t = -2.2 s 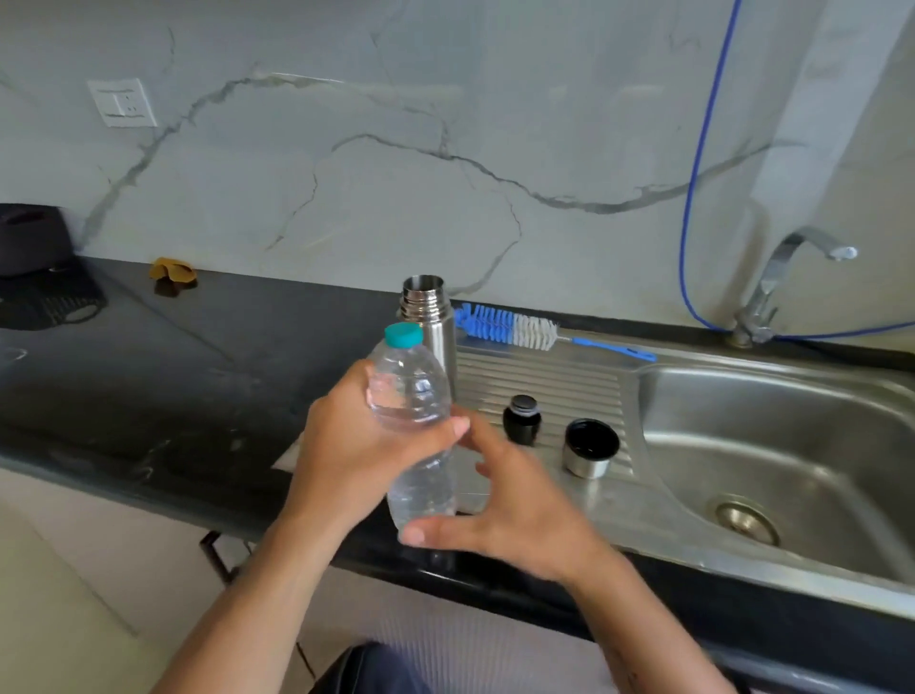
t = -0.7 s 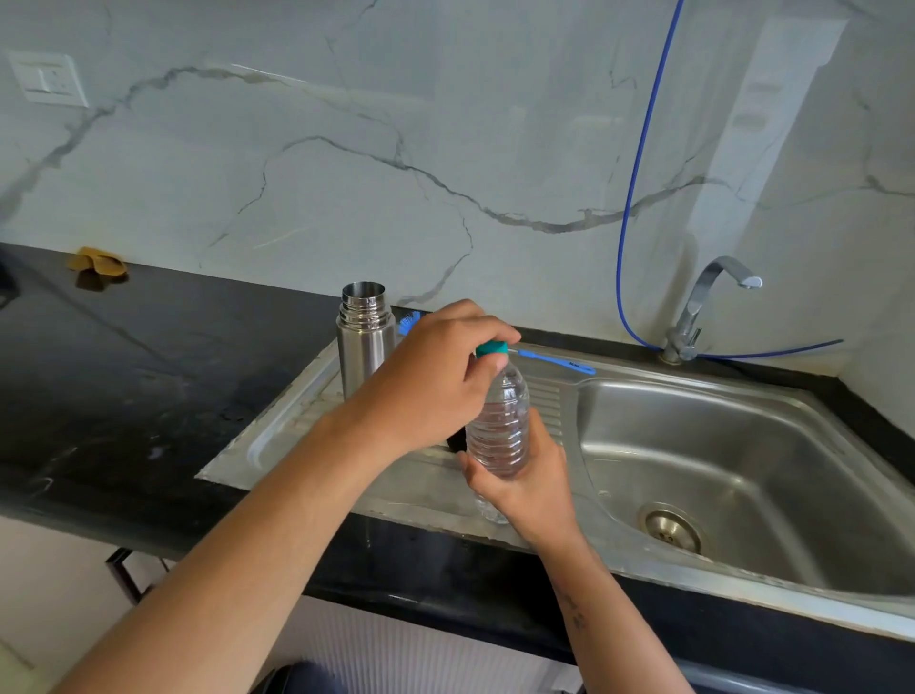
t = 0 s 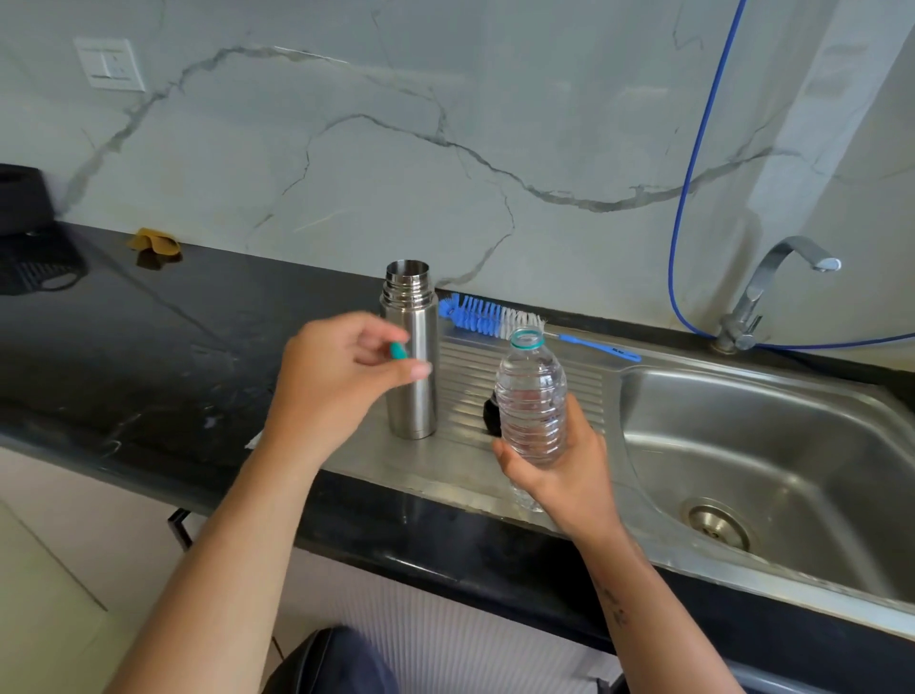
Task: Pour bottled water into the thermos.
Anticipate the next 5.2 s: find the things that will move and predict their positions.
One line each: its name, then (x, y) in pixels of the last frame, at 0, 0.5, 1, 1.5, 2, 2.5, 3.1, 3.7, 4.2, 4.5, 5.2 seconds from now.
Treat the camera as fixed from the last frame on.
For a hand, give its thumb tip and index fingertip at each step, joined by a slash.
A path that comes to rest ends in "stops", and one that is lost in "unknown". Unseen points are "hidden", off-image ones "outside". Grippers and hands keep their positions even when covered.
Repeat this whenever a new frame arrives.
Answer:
clear plastic water bottle: (530, 422) (531, 418) (531, 418) (527, 407) (528, 330) (533, 324) (542, 304) (545, 299) (545, 292) stops
teal bottle cap: (397, 351) (336, 419) (337, 424) stops
stainless steel thermos: (413, 352) (413, 352) (413, 352) (411, 342) (413, 339) (400, 337) stops
left hand: (429, 369)/(410, 338) (349, 428)/(335, 407) (353, 418)/(331, 393) (455, 375)/(402, 331) (459, 384)/(418, 336) stops
right hand: (495, 446)/(523, 414) (493, 443)/(523, 409) (495, 443)/(524, 410) (493, 432)/(523, 398) (501, 362)/(526, 330) (518, 360)/(535, 320) (528, 345)/(539, 298) (532, 338)/(538, 284) (530, 330)/(532, 273) (535, 327)/(532, 266) (539, 322)/(530, 249)

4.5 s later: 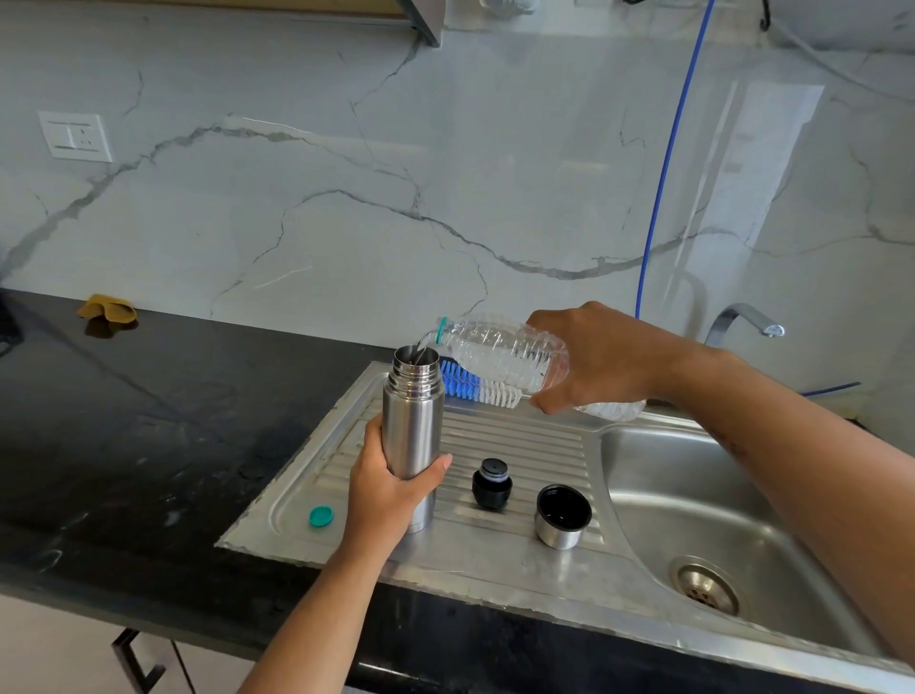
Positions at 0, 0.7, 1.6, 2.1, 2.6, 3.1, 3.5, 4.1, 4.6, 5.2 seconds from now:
clear plastic water bottle: (539, 368) (542, 365) (550, 358) (554, 352) (559, 346) (560, 341) (560, 338) (561, 335) (558, 333) (554, 327)
right hand: (530, 404)/(522, 343) (535, 399)/(520, 327) (539, 397)/(526, 325) (545, 393)/(533, 328) (554, 385)/(539, 322) (551, 383)/(536, 317) (553, 378)/(533, 311) (556, 376)/(537, 307) (553, 374)/(530, 301) (553, 367)/(526, 302)

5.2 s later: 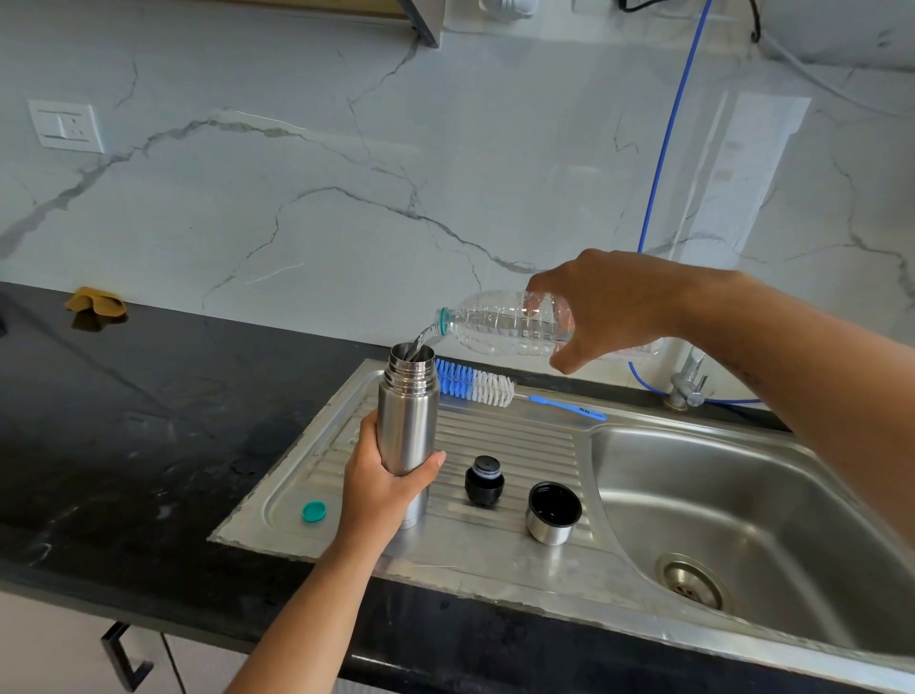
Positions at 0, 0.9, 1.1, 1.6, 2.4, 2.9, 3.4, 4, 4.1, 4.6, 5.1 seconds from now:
clear plastic water bottle: (549, 326) (543, 319) (542, 318) (532, 307) (509, 289) (487, 272) (488, 274) (495, 286) (496, 293) (507, 373) (496, 443)
teal bottle cap: (315, 511) (315, 511) (315, 511) (315, 511) (315, 511) (315, 511) (315, 511) (315, 511) (315, 511) (315, 511) (358, 463)
left hand: (444, 460)/(394, 407) (443, 459)/(394, 409) (444, 459)/(395, 408) (444, 459)/(394, 407) (443, 459)/(394, 406) (445, 458)/(394, 407) (444, 458)/(395, 406) (444, 459)/(393, 407) (444, 459)/(395, 408) (431, 491)/(391, 423) (320, 511)/(332, 508)
right hand: (547, 365)/(522, 301) (544, 359)/(512, 300) (542, 354)/(511, 296) (539, 347)/(503, 284) (528, 306)/(469, 256) (506, 266)/(439, 235) (511, 267)/(447, 241) (514, 279)/(451, 248) (516, 290)/(458, 253) (474, 415)/(499, 365) (455, 457)/(487, 423)

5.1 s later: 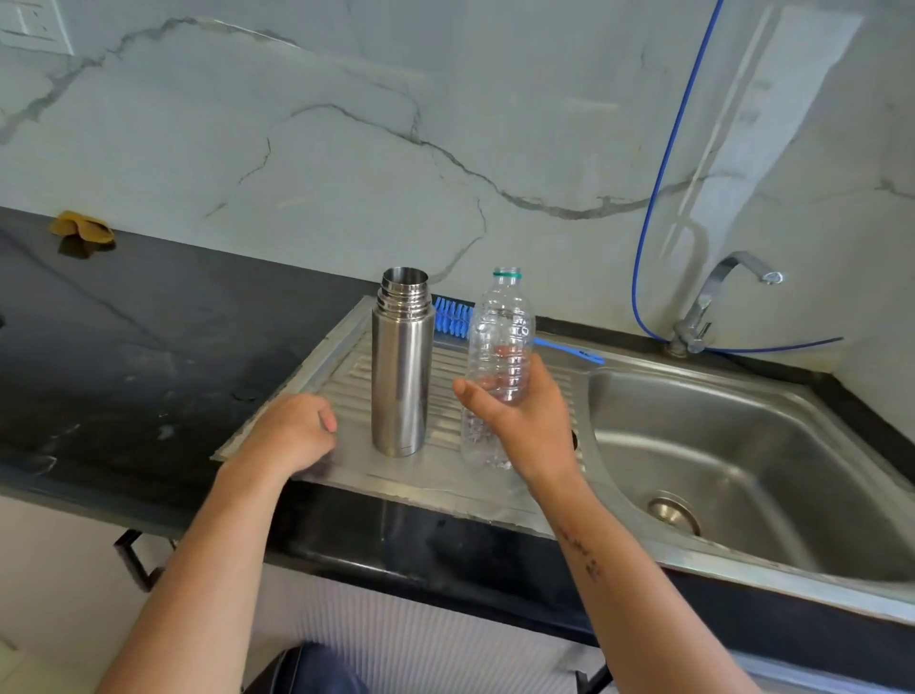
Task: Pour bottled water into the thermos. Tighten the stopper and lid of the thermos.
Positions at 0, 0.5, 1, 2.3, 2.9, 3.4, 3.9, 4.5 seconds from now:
clear plastic water bottle: (497, 372) (492, 380) (488, 388) (512, 394) (471, 363) (275, 327) (257, 311) (260, 309)
teal bottle cap: (356, 388) (408, 333) (484, 253) hidden (458, 256) (257, 239) stops
left hand: (320, 437)/(332, 434) (339, 395)/(328, 405) (489, 268)/(489, 245) (538, 296)/(533, 279) (511, 351)/(472, 277) (315, 299)/(254, 255) (293, 287)/(238, 254) (295, 292)/(236, 261)
right hand: (455, 384)/(489, 354) (449, 397)/(484, 365) (446, 410)/(483, 373) (472, 429)/(488, 399) (425, 410)/(443, 353) (445, 438)/(449, 441) (452, 437)/(454, 444) (455, 436)/(455, 440)

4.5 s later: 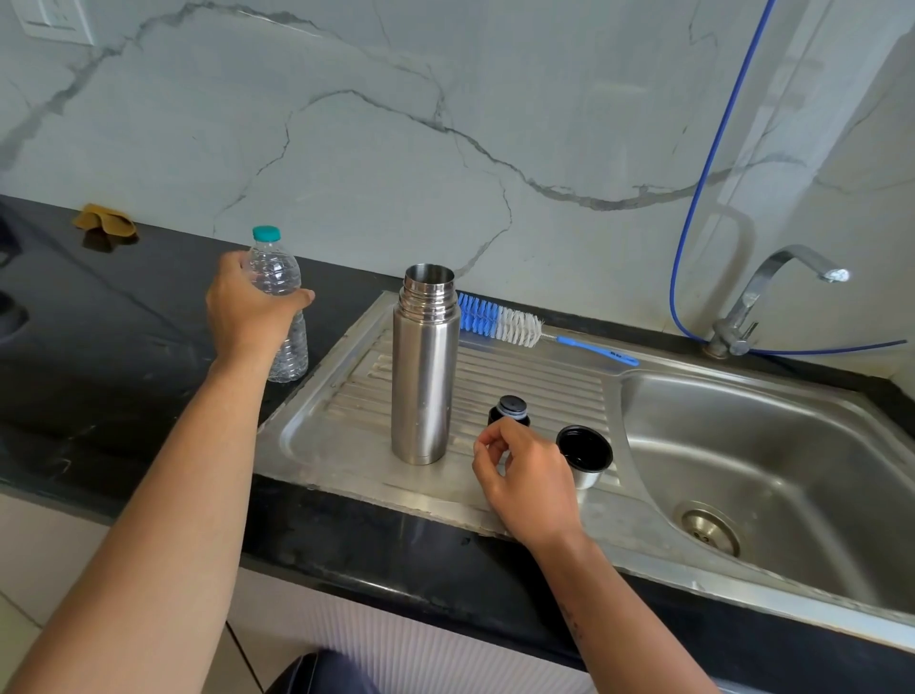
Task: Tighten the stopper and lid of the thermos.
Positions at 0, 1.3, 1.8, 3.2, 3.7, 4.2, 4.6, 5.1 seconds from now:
black thermos stopper: (509, 414) (510, 281) (430, 266) (433, 273) (431, 274) (428, 272) (431, 275) (431, 285)
left hand: (312, 289)/(252, 256) (462, 383)/(421, 328) (463, 383)/(423, 335) stops
right hand: (480, 446)/(481, 450) (482, 276)/(515, 260) (400, 277)/(411, 254) (432, 297)/(408, 282) (418, 304)/(412, 284) (400, 284)/(433, 277) (408, 284)/(432, 282) (402, 287)/(449, 285)

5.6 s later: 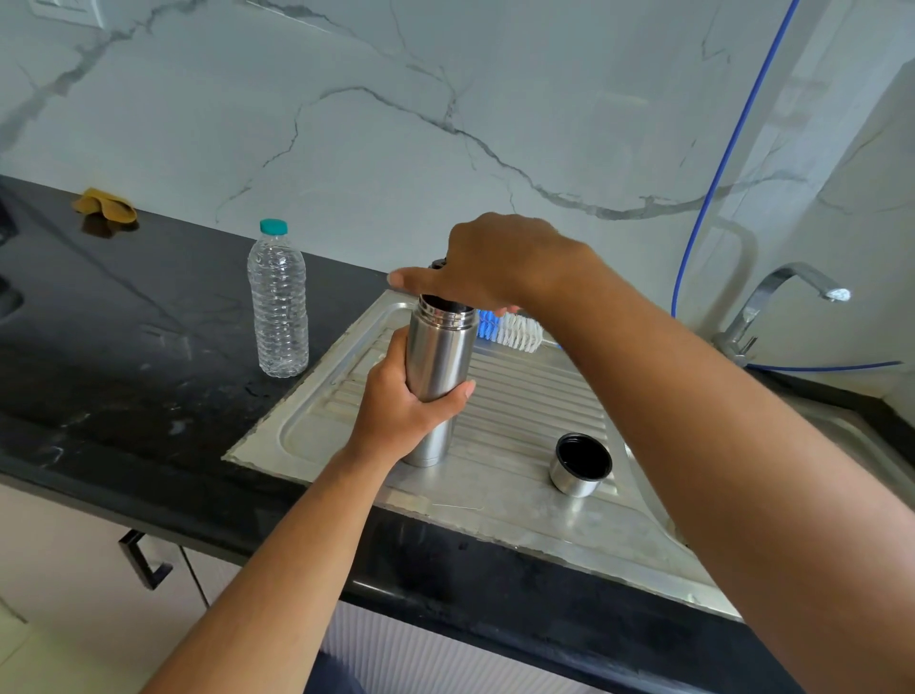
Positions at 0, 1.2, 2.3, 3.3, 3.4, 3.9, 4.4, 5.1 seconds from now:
steel thermos cup lid: (580, 465) (580, 465) (580, 465) (574, 462) (571, 469) (522, 253) (454, 284) (455, 292)
right hand: (398, 280)/(469, 294) (405, 261)/(455, 274) (411, 279)/(458, 276) (545, 479)/(548, 439) (558, 500)/(545, 449) (489, 247)/(519, 217) (428, 281)/(429, 249) (413, 287)/(447, 273)

